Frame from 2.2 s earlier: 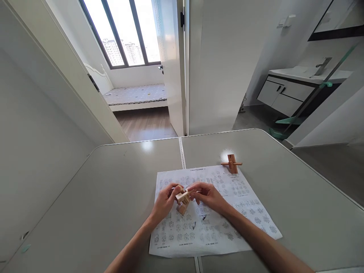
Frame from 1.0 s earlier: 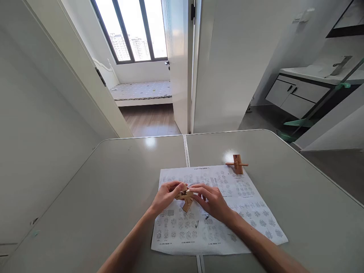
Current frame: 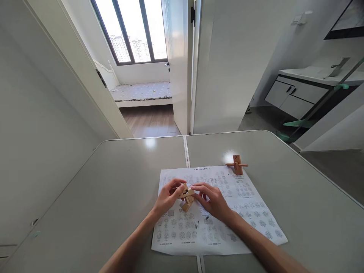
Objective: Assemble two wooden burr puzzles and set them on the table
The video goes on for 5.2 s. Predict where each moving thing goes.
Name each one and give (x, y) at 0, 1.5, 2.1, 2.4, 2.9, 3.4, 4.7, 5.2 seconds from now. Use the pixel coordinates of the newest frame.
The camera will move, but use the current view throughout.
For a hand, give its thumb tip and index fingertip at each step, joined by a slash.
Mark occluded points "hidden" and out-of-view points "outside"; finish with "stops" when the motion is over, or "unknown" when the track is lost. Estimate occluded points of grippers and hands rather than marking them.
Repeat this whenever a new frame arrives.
left hand: (184, 185)/(187, 184) (188, 192)/(190, 184) (188, 191)/(191, 184) (187, 191)/(191, 185) (185, 188)/(190, 187) (187, 190)/(190, 188) (187, 192)/(190, 190) (197, 205)/(192, 189)
right hand: (194, 195)/(190, 190) (194, 193)/(193, 189) (194, 192)/(193, 188) (194, 194)/(195, 191) (193, 193)/(193, 193) (194, 190)/(199, 198) (194, 189)/(200, 198) (195, 185)/(201, 198)

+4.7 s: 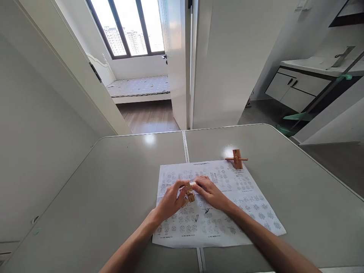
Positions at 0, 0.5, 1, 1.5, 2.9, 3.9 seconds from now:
left hand: (186, 187)/(189, 185) (196, 199)/(191, 184) (196, 201)/(191, 185) stops
right hand: (193, 185)/(199, 193) (194, 180)/(200, 193) (195, 185)/(192, 191) (194, 185)/(191, 191) (194, 188)/(192, 189) (194, 187)/(193, 188)

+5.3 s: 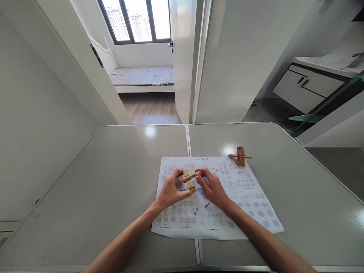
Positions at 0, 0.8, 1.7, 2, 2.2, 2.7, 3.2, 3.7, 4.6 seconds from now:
light wooden burr puzzle: (188, 178) (179, 170) (189, 179) (188, 179) (188, 178) (189, 179) stops
left hand: (195, 189)/(189, 176) (187, 175)/(178, 164) (196, 189)/(189, 172) (195, 187)/(188, 171) (192, 187)/(187, 170) (192, 188)/(188, 170) (193, 189)/(191, 172) (194, 191)/(193, 174) (196, 193)/(193, 173)
right hand: (196, 177)/(194, 175) (194, 180)/(195, 177) (197, 176)/(191, 176) (197, 185)/(188, 176) (194, 186)/(189, 175) (195, 184)/(188, 178) (196, 182)/(189, 178) (194, 187)/(188, 179) (196, 179)/(189, 177)

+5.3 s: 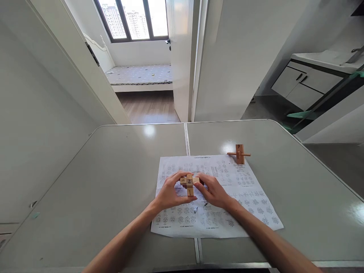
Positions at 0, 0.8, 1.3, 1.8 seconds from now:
light wooden burr puzzle: (189, 184) (189, 184) (217, 154) (224, 155)
left hand: (197, 199)/(193, 176) (196, 193)/(193, 174) (191, 183)/(190, 170) (190, 183)/(191, 175)
right hand: (195, 182)/(198, 189) (195, 179)/(201, 193) (215, 157)/(213, 160) (221, 155)/(222, 158)

